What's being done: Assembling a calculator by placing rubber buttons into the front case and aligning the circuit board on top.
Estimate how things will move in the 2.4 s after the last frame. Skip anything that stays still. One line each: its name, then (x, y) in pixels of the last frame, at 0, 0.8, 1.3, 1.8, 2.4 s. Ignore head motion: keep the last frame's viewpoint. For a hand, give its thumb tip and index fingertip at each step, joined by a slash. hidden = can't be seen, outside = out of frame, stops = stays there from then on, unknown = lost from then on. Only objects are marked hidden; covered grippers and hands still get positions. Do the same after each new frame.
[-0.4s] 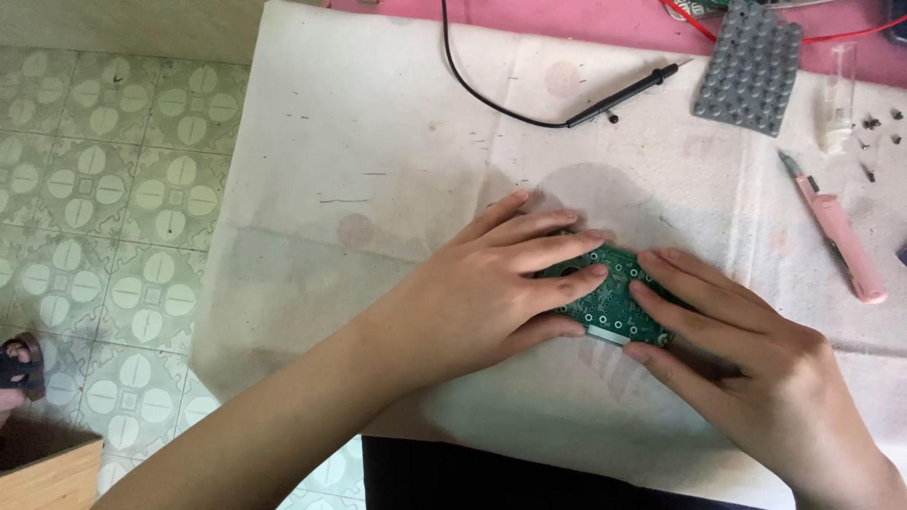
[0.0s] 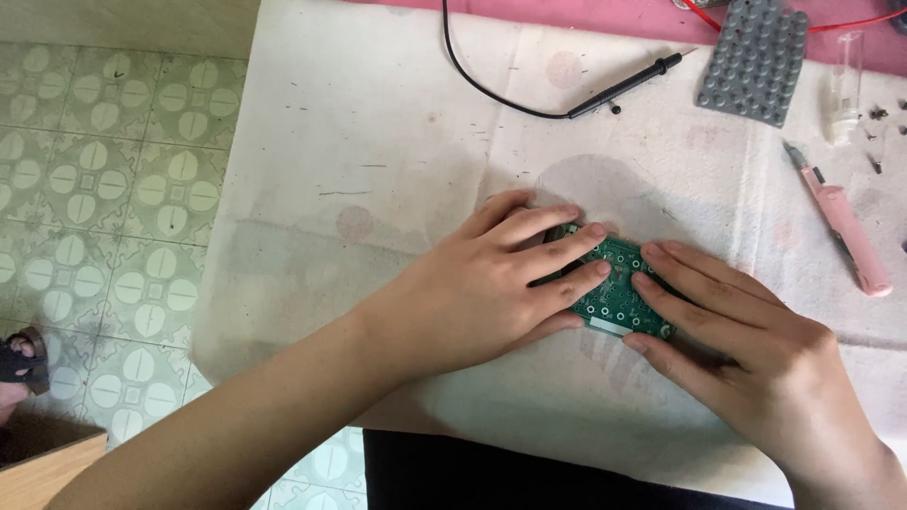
calculator case with green circuit board: (598, 282) (618, 285) (597, 283) (586, 291) (581, 290)
left hand: (580, 318)/(601, 269) (595, 333)/(623, 284) (512, 332)/(538, 213) (501, 342)/(548, 247) (508, 320)/(524, 276)
right hand: (635, 346)/(634, 276) (663, 358)/(719, 239) (660, 361)/(730, 238) (653, 366)/(692, 270) (652, 366)/(667, 288)

